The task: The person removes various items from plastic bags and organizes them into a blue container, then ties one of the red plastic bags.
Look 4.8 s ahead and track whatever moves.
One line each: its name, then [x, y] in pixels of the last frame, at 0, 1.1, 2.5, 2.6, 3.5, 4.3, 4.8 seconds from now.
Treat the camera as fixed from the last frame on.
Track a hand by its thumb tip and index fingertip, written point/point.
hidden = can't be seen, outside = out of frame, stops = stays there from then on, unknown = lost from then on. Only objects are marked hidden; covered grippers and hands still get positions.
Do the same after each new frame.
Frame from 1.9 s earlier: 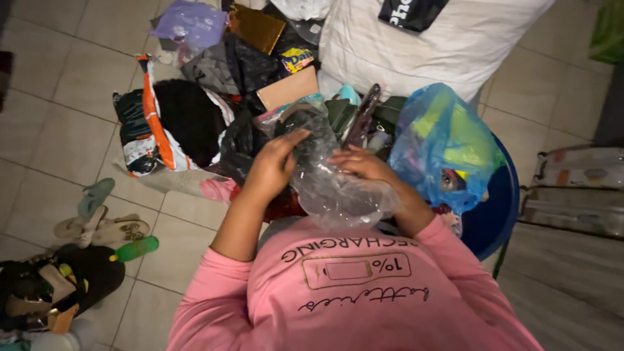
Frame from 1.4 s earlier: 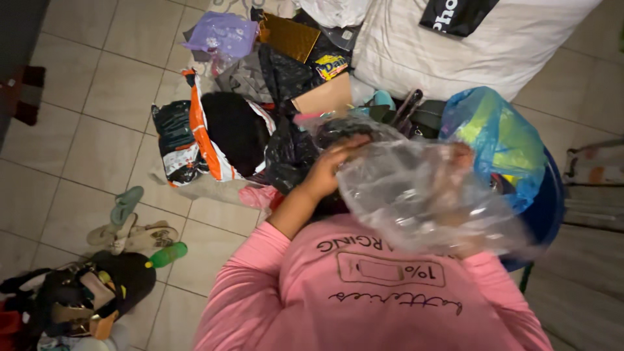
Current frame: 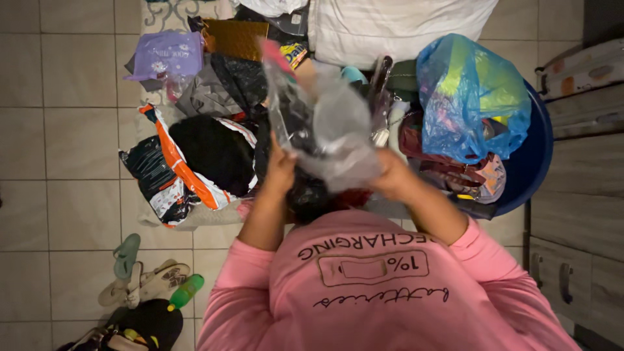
clear plastic bag: [343, 137] [320, 169] [572, 161] [559, 152] hidden hidden hidden
clear packet of dark hair with pink label: [291, 102] [300, 128] outside [611, 119] [467, 108] hidden hidden
blue plastic bag: [472, 98] [472, 98] [521, 78] [531, 74] [517, 74] [539, 77] [517, 89]
left hand: [293, 153]/[275, 119] [301, 188]/[301, 162] [496, 89]/[482, 83] [501, 74]/[490, 79] [470, 103]/[449, 139] [452, 140]/[439, 159] [406, 170]/[412, 163]
right hand: [360, 183]/[350, 164] [325, 159]/[359, 101] [620, 159]/outside [605, 149]/outside [444, 128]/[438, 114] [461, 72]/[464, 52] [454, 144]/[458, 120]

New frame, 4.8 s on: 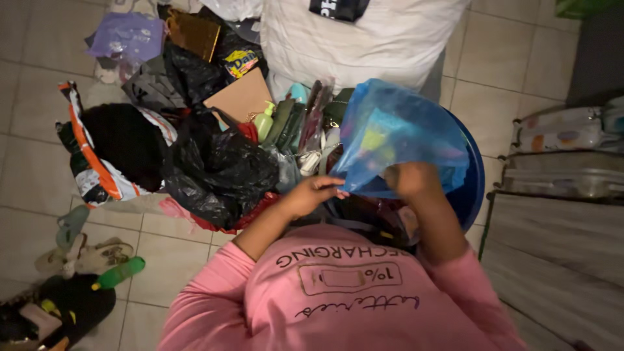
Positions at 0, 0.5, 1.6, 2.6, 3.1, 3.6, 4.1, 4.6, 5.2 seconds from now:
blue plastic bag: [402, 137] [398, 114] [398, 114] [456, 136] [443, 138] [352, 141] [336, 132] [348, 149] [293, 144]
pink braiding hair package: [315, 115] [323, 112] [307, 120] [295, 141] [259, 117] [250, 65] [250, 65] [264, 70] [284, 84]
left hand: [338, 190]/[346, 184] [334, 194]/[339, 184] [306, 142]/[305, 117] [274, 158]/[284, 147] [231, 156]/[241, 132] [237, 150]/[239, 143] [256, 105]/[255, 105] [267, 92]/[267, 91] [236, 120]/[246, 107]
right hand: [383, 173]/[391, 150] [321, 131]/[335, 111] [338, 136]/[328, 116] [424, 164]/[436, 148] [419, 166]/[418, 152] [334, 192]/[331, 186] [318, 193]/[317, 172] [343, 189]/[347, 180] [301, 123]/[365, 56]

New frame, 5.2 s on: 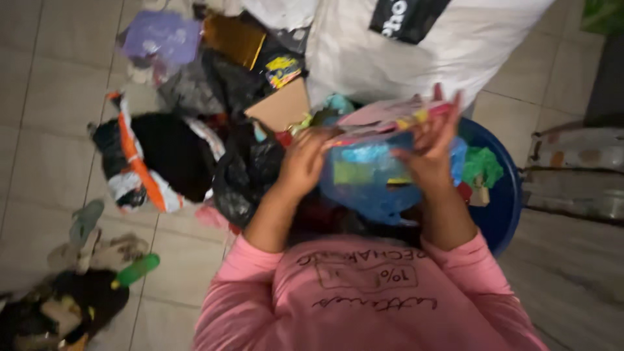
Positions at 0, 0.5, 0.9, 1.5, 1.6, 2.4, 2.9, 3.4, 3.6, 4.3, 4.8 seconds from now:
blue plastic bag: [380, 178] [380, 178] [381, 152] [374, 148] [378, 149] [403, 133] [380, 117] [371, 121] [370, 124] [377, 131] [371, 132]
pink braiding hair package: [390, 122] [413, 155] [491, 149] [466, 157] [476, 157] [380, 161] [374, 142] [367, 154] [373, 155] [376, 159] [354, 164]
left hand: [324, 150]/[332, 137] [379, 178]/[367, 147] [363, 168]/[360, 137] [378, 201]/[389, 182] [375, 197]/[382, 182] [346, 152]/[348, 136] [354, 158]/[357, 142] [366, 158]/[361, 113] [365, 144]/[358, 108] [365, 117]/[375, 89] [362, 122]/[368, 112]
right hand: [394, 159]/[465, 97] [409, 180]/[414, 162] [471, 165]/[490, 153] [456, 174]/[466, 166] [463, 170]/[477, 161] [402, 174]/[387, 160] [384, 134]/[373, 122] [369, 159]/[359, 151] [384, 165]/[370, 150] [376, 171]/[364, 154] [355, 151]/[355, 150]

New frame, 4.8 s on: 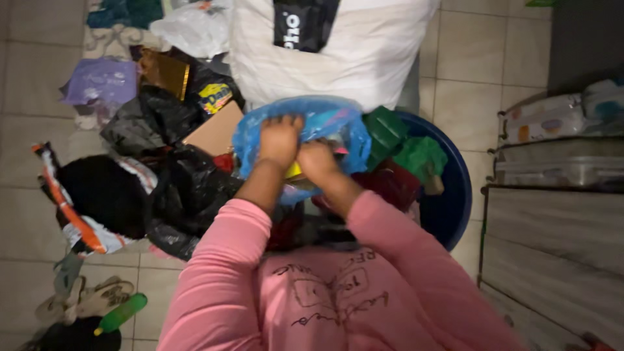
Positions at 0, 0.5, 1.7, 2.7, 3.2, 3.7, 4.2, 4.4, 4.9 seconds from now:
blue plastic bag: [302, 137] [302, 143] [307, 144] [213, 182] [237, 199] [230, 209] [236, 223] [239, 219] [294, 215]
pink braiding hair package: [297, 171] [300, 174] [322, 162] hidden hidden hidden hidden hidden hidden
left hand: [293, 128]/[298, 117] [306, 170]/[299, 119] [287, 158]/[289, 140] [228, 226]/[220, 193] [248, 222]/[238, 192] [221, 213]/[222, 204] [230, 228]/[233, 220] [223, 218]/[231, 219] [271, 176]/[269, 191]
right hand: [299, 157]/[300, 156] [307, 169]/[306, 151] [351, 161]/[350, 165] [264, 211]/[263, 156] [257, 211]/[251, 201] [247, 236]/[252, 200] [259, 239]/[263, 222] [270, 219]/[277, 213] [332, 200]/[337, 197]

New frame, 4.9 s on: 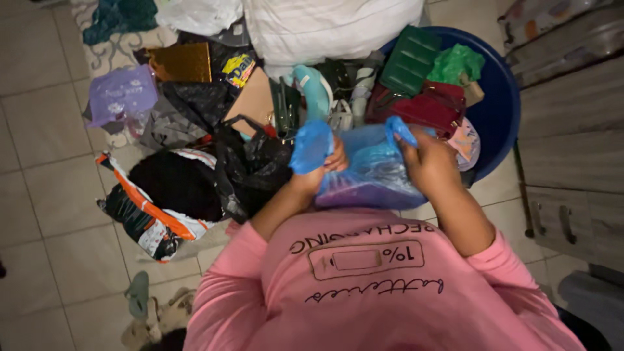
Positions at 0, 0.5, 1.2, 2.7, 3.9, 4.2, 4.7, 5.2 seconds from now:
blue plastic bag: [363, 168] [398, 148] [401, 142] [368, 164] [392, 151] [392, 156] [383, 154] [374, 150]
left hand: [328, 138]/[330, 153] [374, 131]/[380, 132] [384, 116]/[378, 117] [409, 169]/[408, 153] [382, 123]/[392, 136] [392, 148]/[397, 130] [379, 148]/[388, 129] [374, 131]/[357, 130]
right hand: [401, 139]/[402, 137] [428, 133]/[432, 116] [427, 125]/[418, 128] [385, 141]/[373, 117] [395, 173]/[394, 166] [409, 141]/[405, 135] [389, 127]/[382, 122] [377, 129]/[373, 107]

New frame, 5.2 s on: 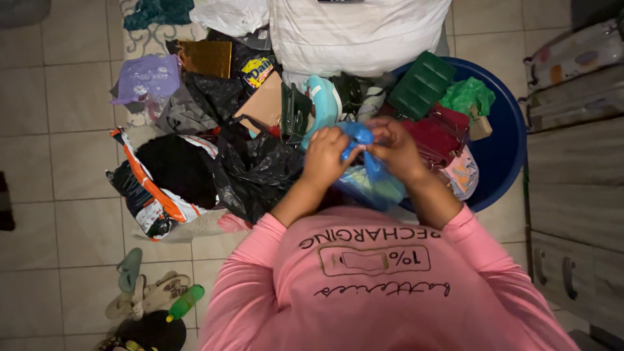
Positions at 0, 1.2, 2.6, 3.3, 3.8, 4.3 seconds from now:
blue plastic bag: [361, 168] [363, 165] [347, 165] [352, 171] [353, 166] [357, 163]
left hand: [362, 149]/[346, 145] [340, 155]/[337, 167] [349, 158]/[351, 149] [347, 165]/[353, 155] [346, 180]/[349, 169] [320, 173]/[317, 156]
right hand: [369, 148]/[369, 126] [397, 113]/[410, 124] [369, 168]/[370, 163] [369, 158]/[364, 153] [373, 150]/[370, 146] [360, 167]/[366, 150]

